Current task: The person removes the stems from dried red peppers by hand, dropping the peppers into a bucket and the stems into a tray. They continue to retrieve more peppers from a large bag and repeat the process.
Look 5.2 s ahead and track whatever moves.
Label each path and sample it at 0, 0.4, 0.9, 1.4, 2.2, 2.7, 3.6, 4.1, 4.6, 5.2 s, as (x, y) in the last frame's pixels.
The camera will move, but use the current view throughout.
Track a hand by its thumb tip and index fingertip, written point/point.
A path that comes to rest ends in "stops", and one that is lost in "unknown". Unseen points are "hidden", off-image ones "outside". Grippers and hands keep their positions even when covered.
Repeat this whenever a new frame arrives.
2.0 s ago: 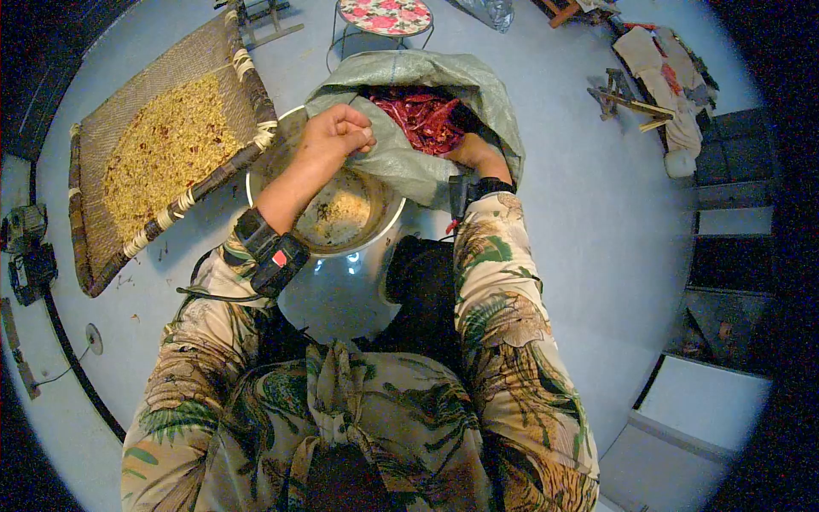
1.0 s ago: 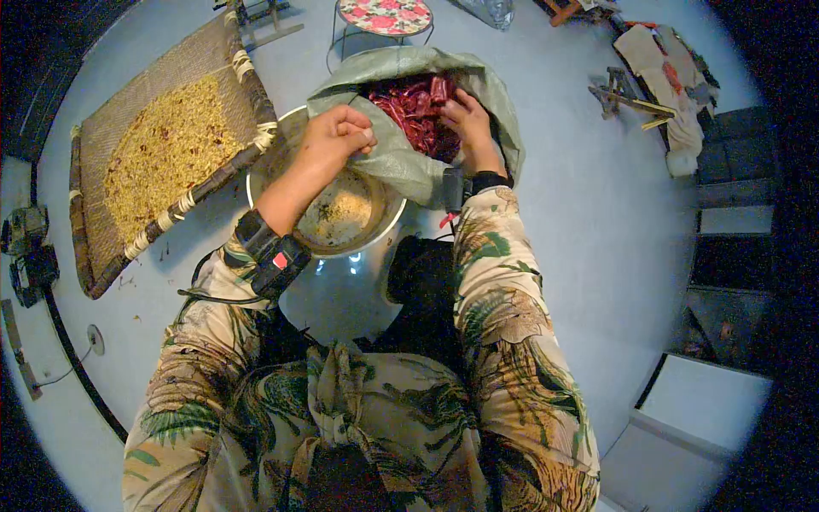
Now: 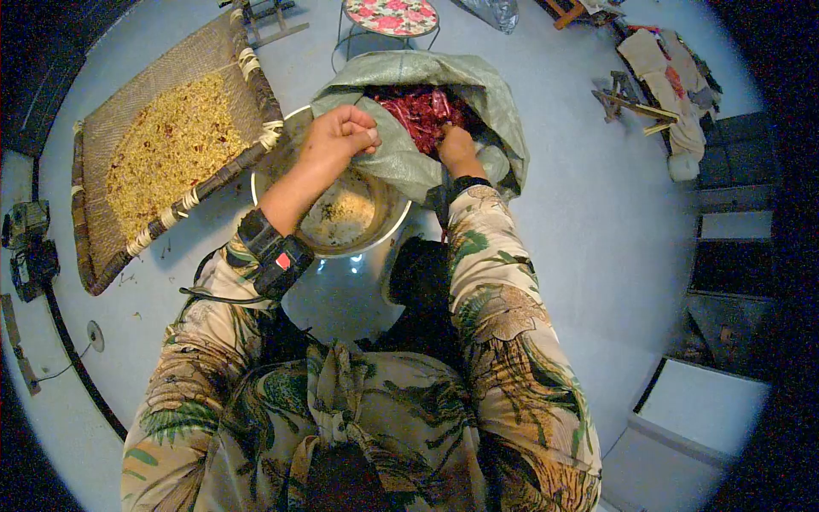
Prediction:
right hand: (438, 139)/(442, 126) (463, 110)/(463, 107) (414, 151)/(426, 141) (444, 107)/(446, 112) (461, 109)/(455, 110) (453, 117)/(448, 111) (448, 123)/(444, 110) (467, 116)/(467, 120) (409, 136)/(432, 138) (465, 102)/(467, 99)

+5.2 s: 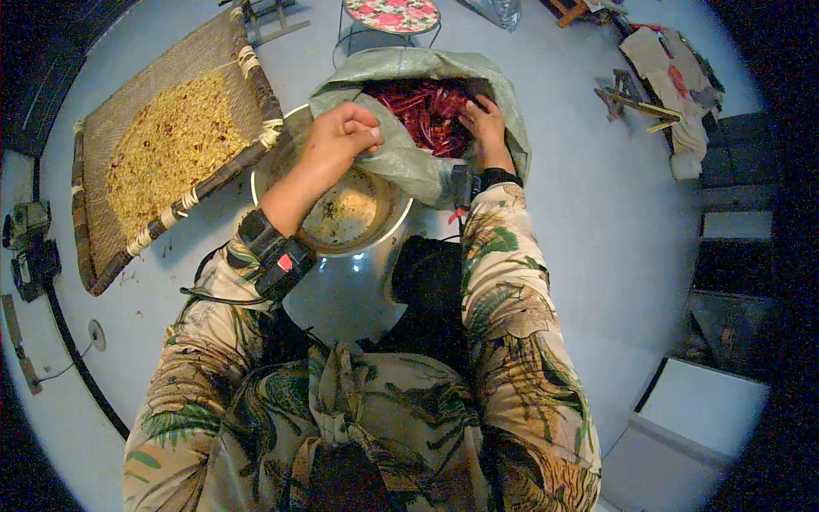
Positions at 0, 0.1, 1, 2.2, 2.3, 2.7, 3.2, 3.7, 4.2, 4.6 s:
dried red pepper: hidden hidden hidden (366, 134) (357, 131) (352, 124) (363, 125) (365, 139) (370, 137) (389, 131)
left hand: (378, 133)/(375, 125) (379, 133)/(375, 125) (379, 132)/(375, 126) (363, 113)/(358, 92) (358, 115)/(351, 95) (354, 120)/(346, 111) (364, 124)/(352, 100) (364, 122)/(351, 100) (364, 121)/(351, 96) (382, 158)/(367, 129)
right hand: (468, 100)/(470, 97) (462, 105)/(465, 104) (419, 118)/(429, 125) (381, 114)/(368, 110) (379, 112)/(371, 104) (369, 119)/(370, 108) (374, 114)/(379, 111) (379, 111)/(378, 117) (391, 104)/(385, 119) (406, 102)/(404, 118)

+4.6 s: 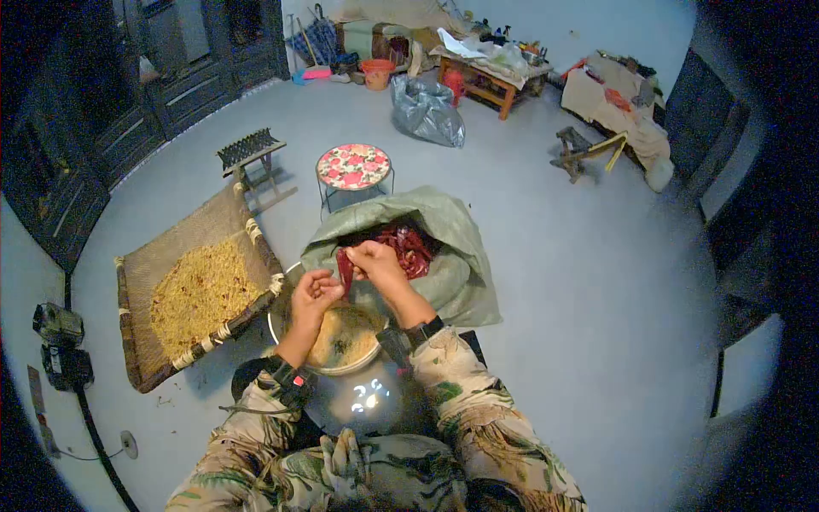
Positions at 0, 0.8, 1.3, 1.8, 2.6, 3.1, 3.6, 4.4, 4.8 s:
dried red pepper: (344, 270) (392, 275) (388, 262) (361, 249) (358, 246) (364, 255) (354, 258) (345, 263) (351, 268)
left hand: (341, 287)/(330, 272) (394, 284)/(385, 270) (389, 278)/(381, 259) (353, 271)/(346, 256) (350, 270)/(341, 256) (354, 273)/(350, 262) (352, 273)/(346, 261) (347, 270)/(338, 256) (354, 278)/(346, 261)
right hand: (350, 249)/(352, 259) (398, 269)/(397, 272) (393, 258)/(398, 259) (362, 257)/(365, 261) (359, 259)/(363, 254) (364, 258)/(361, 258) (363, 260)/(364, 258) (353, 266)/(357, 255) (351, 270)/(357, 263)

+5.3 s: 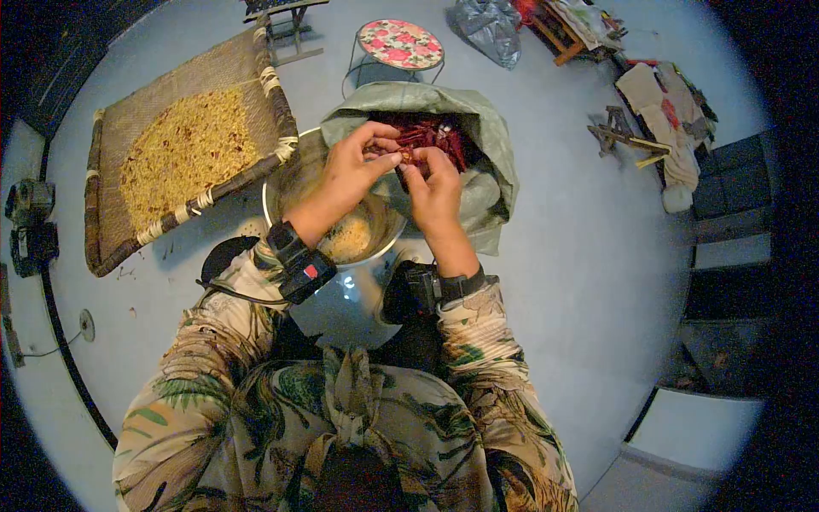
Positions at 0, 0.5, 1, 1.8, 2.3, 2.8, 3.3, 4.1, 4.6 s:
dried red pepper: (404, 163) (399, 157) (397, 155) (393, 156) (421, 155) hidden hidden hidden hidden
round dried red pepper: hidden hidden hidden hidden hidden hidden hidden (440, 150) (433, 126)
left hand: (397, 157)/(397, 135) (388, 152)/(386, 131) (393, 146)/(387, 131) (385, 147)/(381, 131) (380, 142)/(378, 133) (374, 139)/(373, 131) (375, 134)/(376, 127) (384, 139)/(383, 133) (388, 141)/(387, 136)
right hand: (408, 165)/(415, 156) (401, 164)/(409, 150) (403, 164)/(412, 156) (405, 163)/(412, 157) (429, 152)/(432, 149) (482, 144)/(481, 142) (442, 169)/(450, 167) (431, 157)/(436, 159) (435, 144)/(432, 138)

